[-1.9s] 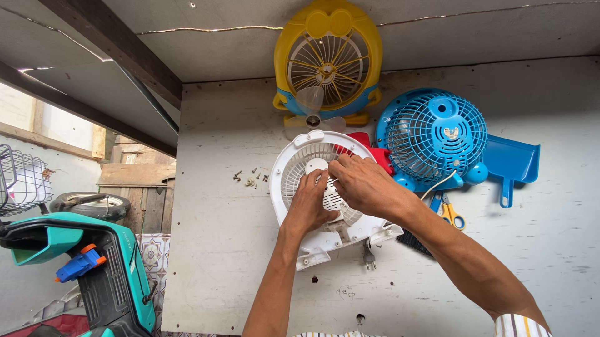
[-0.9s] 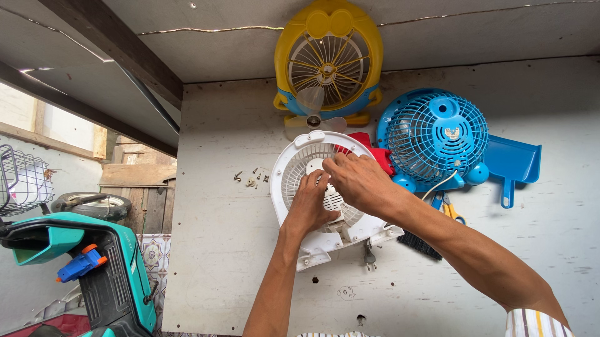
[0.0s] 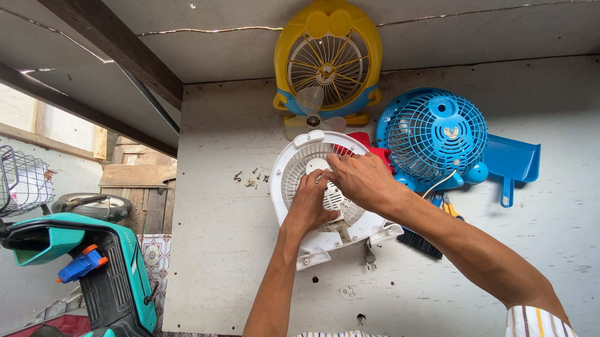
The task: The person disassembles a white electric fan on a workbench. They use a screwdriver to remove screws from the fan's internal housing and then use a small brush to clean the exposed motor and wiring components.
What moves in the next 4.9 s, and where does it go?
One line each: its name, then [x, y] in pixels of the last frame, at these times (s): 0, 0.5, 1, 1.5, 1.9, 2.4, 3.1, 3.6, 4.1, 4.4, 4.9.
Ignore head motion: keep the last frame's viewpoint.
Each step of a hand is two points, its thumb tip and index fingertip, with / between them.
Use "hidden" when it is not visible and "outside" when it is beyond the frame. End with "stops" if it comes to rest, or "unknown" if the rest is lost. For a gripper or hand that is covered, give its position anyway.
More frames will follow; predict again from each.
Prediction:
left hand: [336, 219]/[329, 178] [336, 219]/[329, 177] [337, 219]/[329, 175] [336, 219]/[330, 177] [337, 220]/[322, 166] [332, 223]/[317, 168] [331, 220]/[319, 172] stops
right hand: [333, 179]/[343, 173] [330, 181]/[340, 175] [332, 184]/[348, 174] [333, 179]/[344, 171] [332, 180]/[343, 169] [335, 183]/[346, 175] [329, 183]/[341, 170] [330, 185]/[342, 176] [331, 180]/[334, 165] [331, 186]/[339, 173] [334, 181]/[331, 168]

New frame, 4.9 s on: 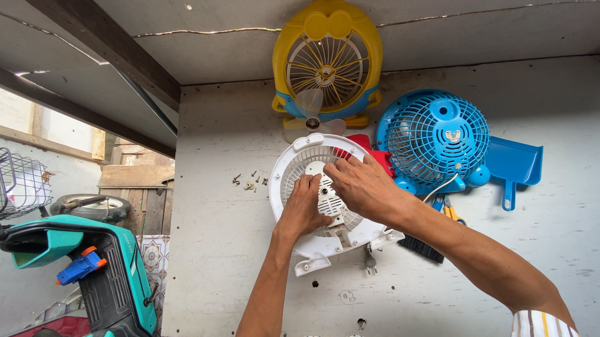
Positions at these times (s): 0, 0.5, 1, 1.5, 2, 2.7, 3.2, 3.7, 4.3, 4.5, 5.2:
left hand: [330, 225]/[318, 176] [330, 225]/[319, 175] [336, 211]/[329, 177] [334, 199]/[335, 192] [338, 197]/[333, 195] [335, 198]/[335, 192] [338, 194]/[332, 194] [339, 194]/[335, 190] [338, 194]/[334, 191] [337, 196]/[334, 192] [336, 199]/[335, 190]
right hand: [332, 185]/[330, 172] [336, 190]/[328, 176] [333, 189]/[330, 175] [339, 193]/[329, 180] [340, 184]/[330, 170] [340, 184]/[333, 166] [340, 177]/[334, 164] [339, 176]/[336, 164] [342, 174]/[340, 164] stops

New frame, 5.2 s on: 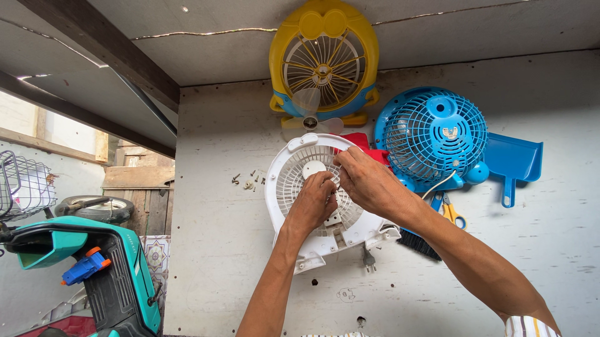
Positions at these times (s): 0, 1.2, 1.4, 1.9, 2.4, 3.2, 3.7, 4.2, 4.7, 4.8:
left hand: [334, 198]/[333, 190] [332, 203]/[333, 189] [333, 203]/[333, 190] [332, 202]/[333, 191] [332, 203]/[333, 191] [328, 218]/[315, 178] [333, 200]/[333, 191] [333, 196]/[332, 186] stops
right hand: [338, 173]/[337, 164] [336, 181]/[334, 169] [337, 179]/[337, 168] [337, 187]/[327, 168] [337, 188]/[327, 167] [331, 189]/[318, 171] [335, 187]/[322, 171] [334, 188]/[324, 173] stops

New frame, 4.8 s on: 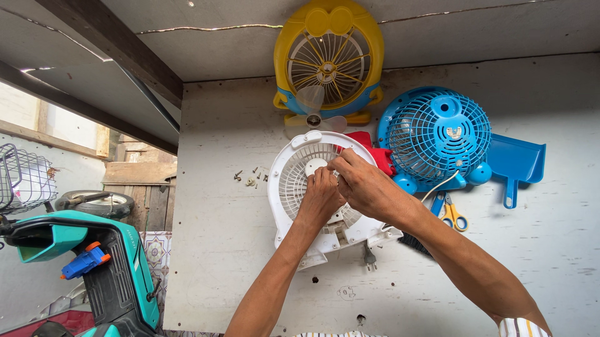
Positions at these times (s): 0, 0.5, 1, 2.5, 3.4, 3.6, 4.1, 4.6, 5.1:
green-handled screwdriver: hidden hidden hidden hidden [263, 170] [241, 168] [223, 157] [231, 155] [235, 153]
small metal screw: hidden hidden hidden hidden [257, 182] [236, 180] [224, 173] hidden hidden
left hand: [332, 192]/[330, 181] [336, 197]/[336, 185] [339, 192]/[338, 186] [340, 192]/[333, 190] [260, 184]/[256, 178] [239, 181]/[236, 175] [229, 171]/[229, 165] stops
right hand: [338, 184]/[330, 169] [342, 181]/[335, 167] [341, 177]/[335, 164] [342, 177]/[336, 163] [260, 172]/[259, 153] [238, 170]/[237, 153] [221, 158]/[220, 147] [227, 158]/[224, 149] [234, 153]/[233, 140]

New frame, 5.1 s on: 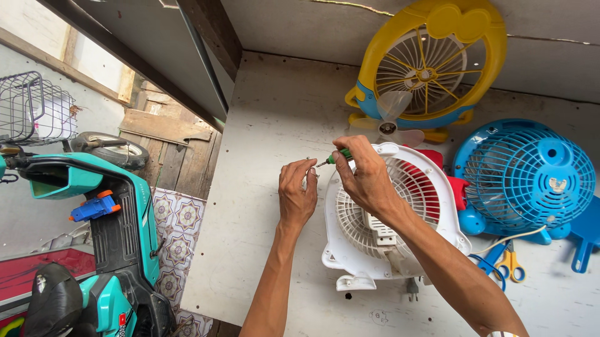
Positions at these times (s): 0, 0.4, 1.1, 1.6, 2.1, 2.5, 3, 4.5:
green-handled screwdriver: [336, 157] [404, 197] [414, 221] hidden hidden hidden [393, 220] [402, 216]
left hand: [313, 170]/[314, 161] [369, 206]/[369, 191] [394, 243]/[385, 205] [389, 245]/[386, 216] [383, 243]/[382, 226] [391, 244]/[389, 227] [392, 242]/[387, 202] [369, 214]/[360, 193]
right hand: [334, 157]/[337, 142] [405, 192]/[409, 177] [406, 224]/[407, 210] [386, 223]/[393, 216] [384, 234]/[373, 209] [381, 227]/[386, 212] [384, 224]/[393, 217] [396, 218]/[403, 214]

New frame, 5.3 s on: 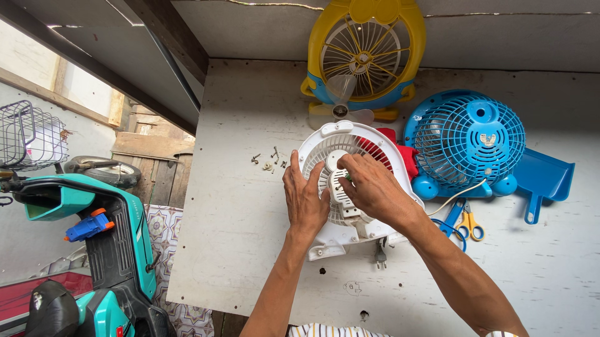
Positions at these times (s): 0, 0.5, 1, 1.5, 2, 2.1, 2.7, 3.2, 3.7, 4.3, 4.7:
left hand: [329, 193]/[323, 164] [330, 196]/[324, 166] [331, 195]/[324, 165] [331, 195]/[323, 164] [331, 196]/[322, 164] [331, 196]/[322, 164] [331, 197]/[321, 164] [331, 196]/[320, 164] [332, 196]/[320, 165] [331, 201]/[329, 171] [331, 202]/[330, 175]
right hand: [337, 182]/[341, 169] [338, 179]/[350, 175] [337, 183]/[338, 171] [334, 181]/[344, 172] [337, 179]/[344, 172] [341, 185]/[344, 174] [336, 181]/[345, 175] [338, 182]/[344, 174] [337, 183]/[349, 179] [338, 188]/[346, 176] [337, 185]/[353, 180]

